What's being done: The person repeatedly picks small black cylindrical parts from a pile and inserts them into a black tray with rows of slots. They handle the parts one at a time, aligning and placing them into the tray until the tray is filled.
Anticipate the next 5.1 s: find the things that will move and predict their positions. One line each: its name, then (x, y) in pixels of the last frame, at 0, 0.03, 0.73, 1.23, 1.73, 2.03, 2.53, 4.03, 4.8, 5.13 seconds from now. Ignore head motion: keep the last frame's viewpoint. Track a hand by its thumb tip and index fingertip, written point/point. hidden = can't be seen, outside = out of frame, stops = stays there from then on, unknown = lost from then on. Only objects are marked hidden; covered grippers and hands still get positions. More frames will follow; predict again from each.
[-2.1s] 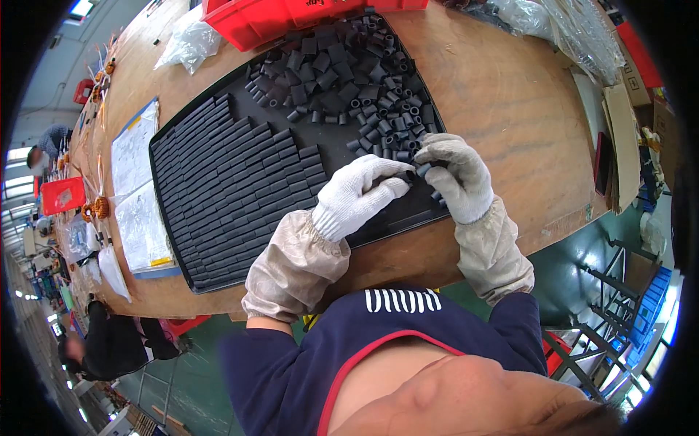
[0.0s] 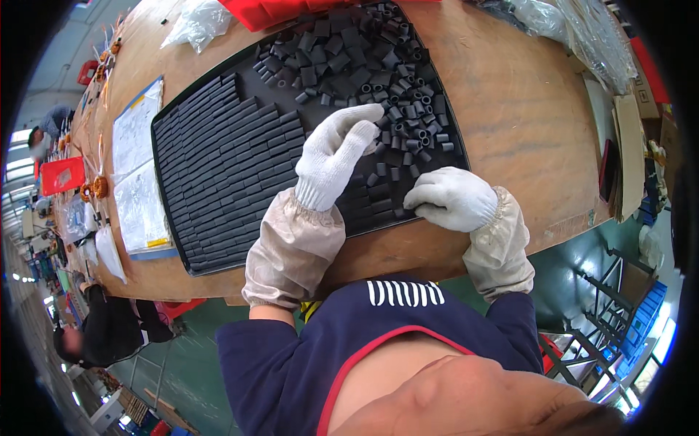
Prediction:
left hand: (365, 123)/(372, 110) (365, 123)/(373, 111) (380, 187)/(385, 171) (372, 206)/(377, 182) (374, 207)/(378, 189) (372, 207)/(381, 187) (372, 207)/(382, 187) (355, 192)/(356, 162) (347, 187)/(353, 172) (358, 194)/(360, 165)
right hand: (424, 211)/(412, 205) (424, 211)/(412, 206) (426, 198)/(408, 201) (409, 169)/(399, 160) (396, 179)/(386, 172) (404, 162)/(396, 151) (397, 178)/(379, 167) (396, 173)/(398, 154) (402, 168)/(396, 157) (407, 169)/(398, 156)

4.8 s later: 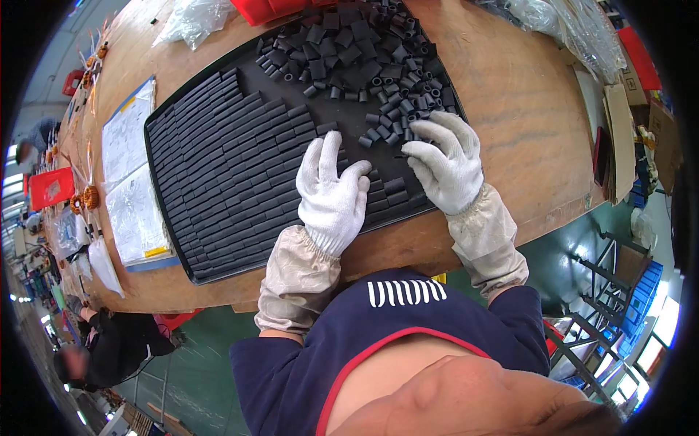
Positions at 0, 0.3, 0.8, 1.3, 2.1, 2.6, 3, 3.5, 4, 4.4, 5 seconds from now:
left hand: (358, 181)/(365, 166) (371, 187)/(376, 157) (385, 203)/(390, 169) (380, 196)/(385, 174) (384, 202)/(388, 173) (372, 187)/(376, 156) (380, 198)/(393, 174) (381, 202)/(395, 186) (389, 205)/(402, 182) (392, 204)/(402, 182) (391, 202)/(402, 176)
right hand: (414, 160)/(410, 149) (420, 161)/(414, 147) (423, 174)/(420, 161) (416, 181)/(419, 166) (401, 199)/(402, 188) (434, 197)/(419, 182) (433, 193)/(423, 179) (422, 195)/(422, 182) (465, 161)/(472, 149) (456, 157)/(467, 144) (469, 155)/(476, 153)

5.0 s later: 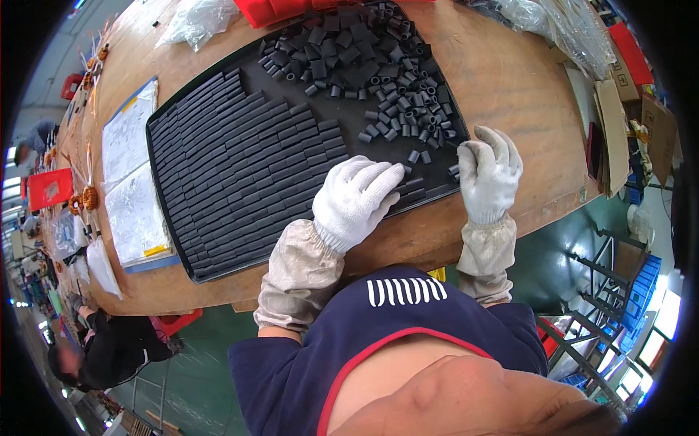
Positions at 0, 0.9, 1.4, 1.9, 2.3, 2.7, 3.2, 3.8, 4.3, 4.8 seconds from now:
flat black sleeve: hidden hidden (394, 177) (398, 180) (398, 180) (398, 187) (398, 197) (390, 183) (386, 181) (395, 180)
small black cylinder: hidden hidden hidden hidden (409, 170) (411, 174) (414, 179) (412, 181) (396, 180) hidden
left hand: (391, 196)/(401, 170) (389, 203)/(399, 169) (378, 187)/(384, 166) (380, 191)/(389, 174) (381, 190)/(389, 174) (382, 190)/(391, 173) (395, 213)/(398, 178) (385, 198)/(386, 172) (382, 191)/(387, 166) (364, 170)/(363, 147)
right hand: (464, 149)/(471, 147) (406, 182)/(411, 178) (421, 168)/(410, 156) (416, 175)/(404, 161) (419, 175)/(425, 168) (414, 187)/(405, 173) (416, 193)/(409, 188) (408, 192)/(420, 175) (399, 193)/(400, 178) (448, 165)/(450, 153)

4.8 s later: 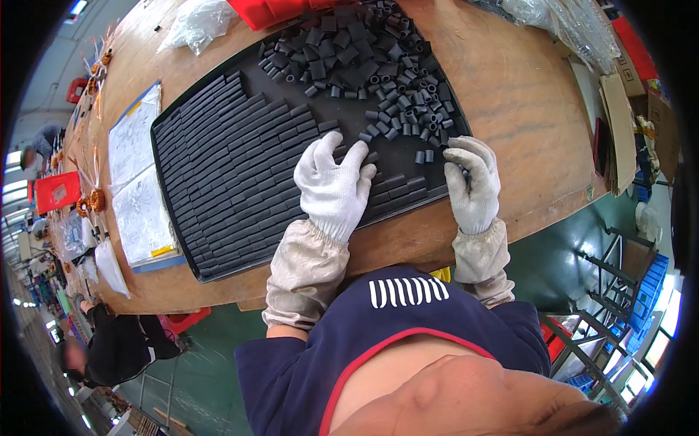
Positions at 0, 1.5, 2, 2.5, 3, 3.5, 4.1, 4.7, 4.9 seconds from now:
flat black sleeve: hidden hidden (418, 171) (359, 169) (348, 168) (348, 168) (351, 164) (354, 154) (354, 154)
small black cylinder: (365, 137) (365, 137) (365, 137) (365, 137) (367, 137) (360, 160) (359, 161) hidden hidden
left hand: (365, 170)/(364, 148) (386, 188)/(396, 165) (394, 201)/(406, 168) (368, 180)/(359, 150) (354, 171)/(351, 156) (361, 172)/(351, 155) (360, 174)/(350, 151) (344, 168)/(330, 137) (348, 167)/(342, 140)
right hand: (450, 164)/(451, 152) (454, 160)/(463, 143) (417, 182)/(418, 159) (399, 154)/(397, 137) (375, 143)/(368, 126) (386, 162)/(367, 152) (379, 166)/(368, 156) (381, 157)/(365, 142) (382, 155)/(368, 146)

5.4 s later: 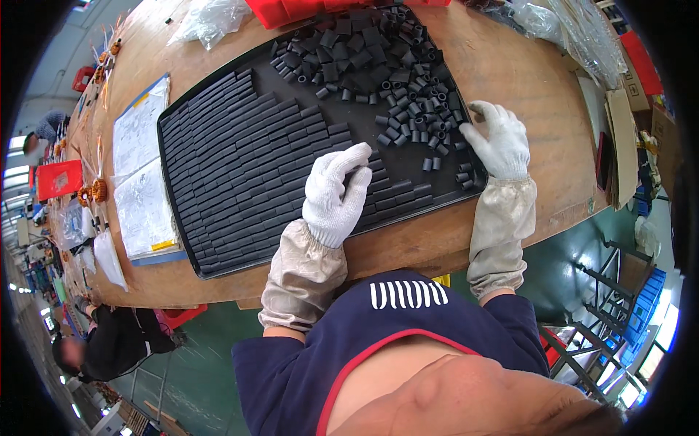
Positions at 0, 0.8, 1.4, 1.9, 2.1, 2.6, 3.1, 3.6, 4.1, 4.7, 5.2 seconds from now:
flat black sleeve: hidden hidden (368, 173) (369, 166) (371, 167) (368, 166) (370, 166) (367, 164) (366, 153) stops
small black cylinder: hidden hidden (383, 140) (395, 144) (387, 160) (383, 160) (381, 162) hidden hidden hidden hidden
left hand: (361, 172)/(363, 149) (383, 196)/(386, 168) (375, 184)/(372, 157) (368, 178)/(365, 150) (369, 180)/(369, 154) (367, 178)/(366, 152) (370, 180)/(368, 153) (369, 174)/(362, 144) (356, 170)/(347, 141) (383, 188)/(386, 157) (382, 187)/(385, 159)
right hand: (467, 126)/(473, 110) (399, 179)/(386, 172) (402, 147)/(384, 129) (396, 155)/(399, 131) (392, 171)/(394, 151) (390, 167)/(390, 156) (386, 169)/(387, 160) (390, 164)/(377, 152) (392, 147)/(378, 134) (398, 152)/(401, 136) (406, 134)/(412, 124)

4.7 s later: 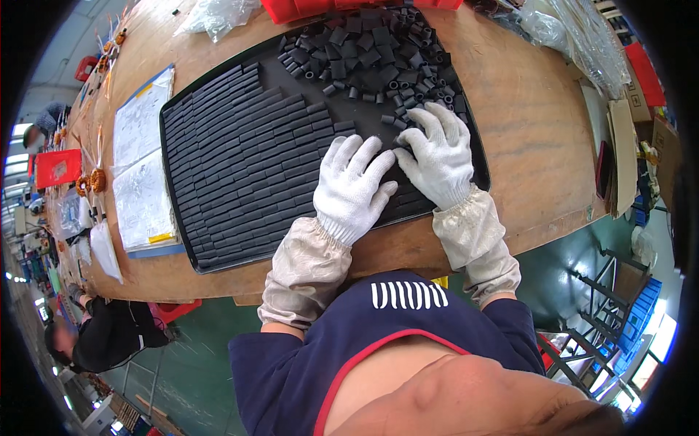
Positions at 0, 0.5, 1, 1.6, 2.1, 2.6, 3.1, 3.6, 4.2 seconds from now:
left hand: (386, 187)/(391, 157) (385, 187)/(390, 158) (386, 188)/(391, 161) (386, 188)/(390, 160) (385, 186)/(390, 159) (378, 180)/(380, 153) (378, 177)/(374, 151) (381, 184)/(383, 168) (380, 181)/(377, 163)
right hand: (403, 152)/(406, 137) (412, 134)/(418, 125) (462, 110)/(464, 93) (461, 109)/(460, 91) (462, 106)/(462, 93) (467, 106)/(474, 92) (430, 135)/(428, 122) (399, 168)/(392, 147) (393, 177)/(394, 159)

